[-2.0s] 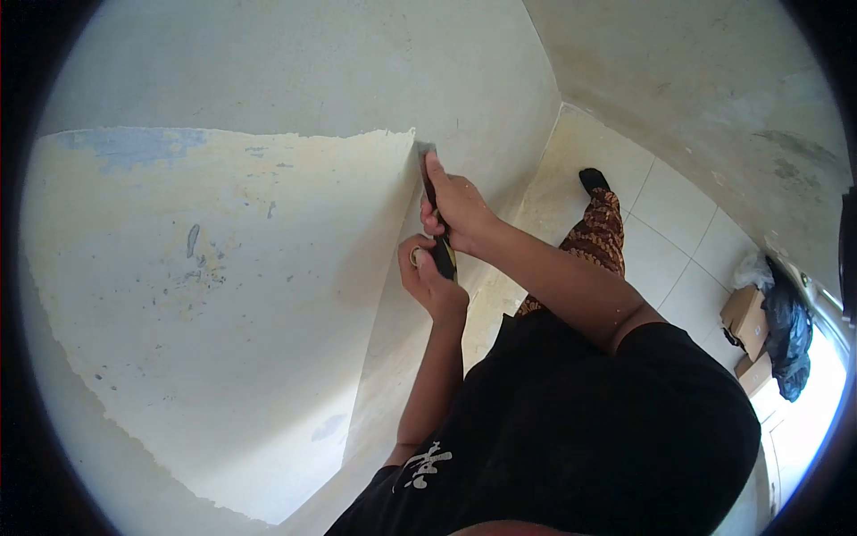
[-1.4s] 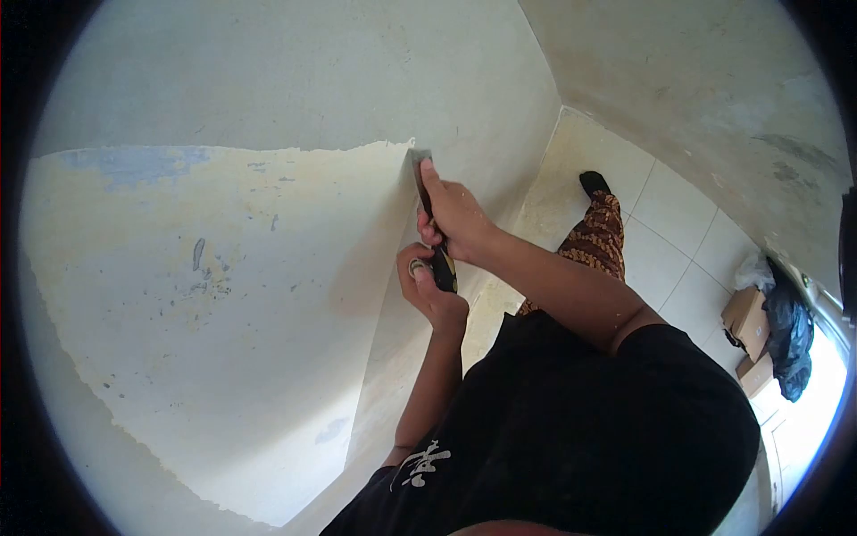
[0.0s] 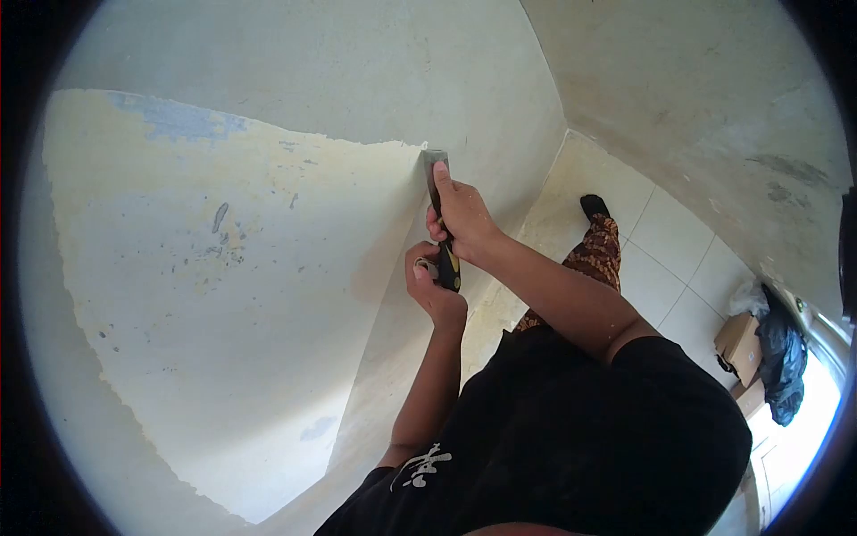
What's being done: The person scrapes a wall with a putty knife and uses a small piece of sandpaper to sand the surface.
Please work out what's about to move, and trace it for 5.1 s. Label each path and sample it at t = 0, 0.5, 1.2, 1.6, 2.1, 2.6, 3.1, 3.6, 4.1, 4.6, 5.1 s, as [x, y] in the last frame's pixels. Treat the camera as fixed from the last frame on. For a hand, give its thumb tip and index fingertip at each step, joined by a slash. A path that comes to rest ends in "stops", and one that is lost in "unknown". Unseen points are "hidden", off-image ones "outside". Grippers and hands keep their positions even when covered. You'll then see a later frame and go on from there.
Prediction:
putty knife with black and yellow handle: [442, 221] [443, 213] [446, 215] [437, 226] [444, 229] [494, 181] [702, 283] [495, 143] [459, 144] stops
small rolled piece of sandpaper: [423, 265] [425, 257] [432, 260] [420, 270] [427, 272] [449, 276] [465, 279] [476, 281] [432, 190] [432, 181] [435, 182]
left hand: [410, 264]/[433, 247] [409, 259]/[433, 244] [415, 255]/[438, 242] [401, 268]/[430, 251] [412, 272]/[437, 256] [454, 252]/[460, 251] [501, 384]/[502, 389] [475, 275]/[486, 284] [441, 167]/[452, 167] [437, 157]/[446, 161] [434, 159]/[446, 160]
right hand: [441, 161]/[429, 199] [445, 157]/[431, 196] [445, 153]/[435, 191] [439, 163]/[429, 204] [442, 171]/[435, 210] [491, 139]/[490, 161] [691, 267]/[692, 280] [476, 138]/[504, 159] [441, 143]/[465, 163] stops

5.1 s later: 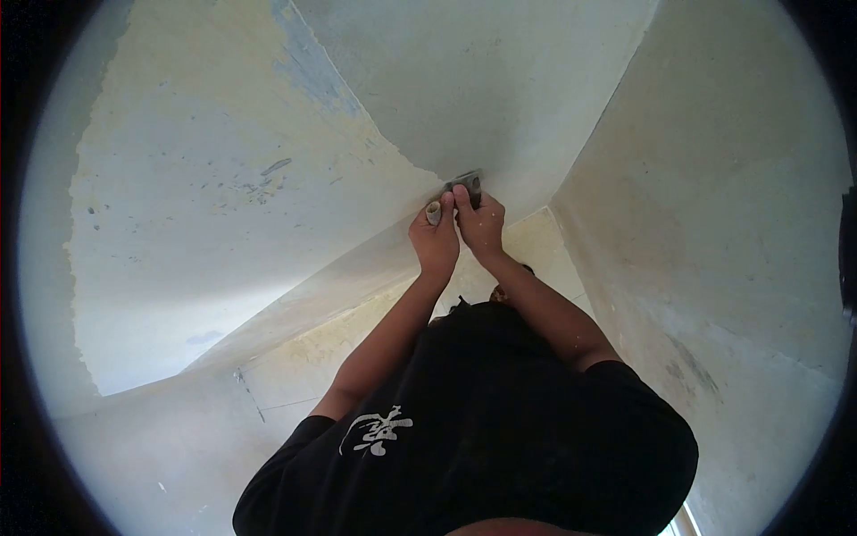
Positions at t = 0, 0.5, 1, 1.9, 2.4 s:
putty knife with black and yellow handle: [469, 194] [529, 249] [580, 290] [548, 248] [308, 271]
small rolled piece of sandpaper: [434, 212] hidden hidden hidden [373, 323]
left hand: [446, 196]/[453, 200] [433, 278]/[423, 281] [394, 376]/[395, 376] [396, 367]/[397, 371] [380, 321]/[383, 323]
right hand: [455, 186]/[459, 204] [513, 232]/[524, 241] [575, 279]/[575, 283] [541, 229]/[551, 220] [295, 344]/[286, 342]

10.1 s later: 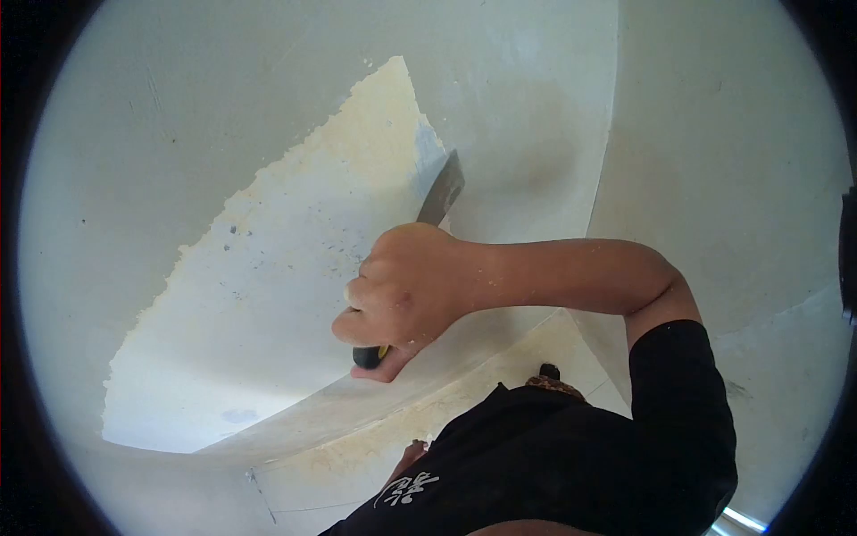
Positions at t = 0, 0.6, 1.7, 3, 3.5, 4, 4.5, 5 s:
putty knife with black and yellow handle: [416, 248] [418, 282] [415, 287] [413, 293] [406, 306] [408, 314] [425, 258] [410, 337]
small rolled piece of sandpaper: hidden [335, 394] [282, 415] hidden hidden hidden hidden hidden
left hand: [432, 445]/[427, 442] [357, 415]/[363, 400] [301, 449]/[332, 427] [426, 432]/[429, 437] stops
right hand: [379, 392]/[395, 337] [394, 412]/[405, 367] [394, 396]/[402, 358] [378, 400]/[388, 372] [369, 372]/[385, 361] [379, 395]/[396, 382] [381, 359]/[395, 344] [385, 421]/[399, 404]

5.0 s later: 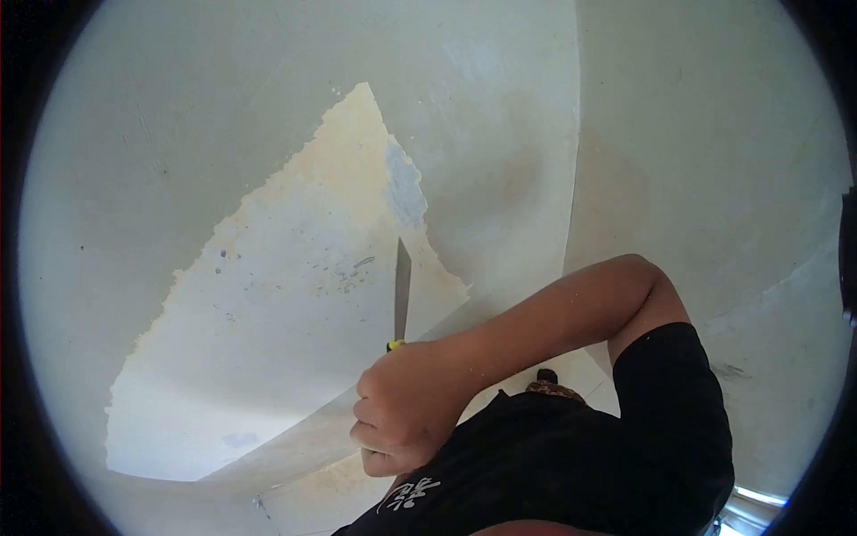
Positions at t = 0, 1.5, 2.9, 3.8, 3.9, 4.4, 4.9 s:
putty knife with black and yellow handle: [396, 346] [343, 304] [374, 286] [392, 282] [403, 314] [593, 380] [605, 355]
left hand: [432, 442]/[435, 447] [432, 451]/[435, 456] [433, 445]/[437, 451] [430, 443]/[433, 448] [430, 443]/[433, 447] [429, 457]/[433, 462] [412, 422]/[415, 429]
right hand: [379, 429]/[391, 410] [311, 424]/[335, 401] [326, 375]/[359, 359] [351, 374]/[372, 352] [369, 378]/[383, 363] [583, 386]/[593, 378] [597, 362]/[610, 360]

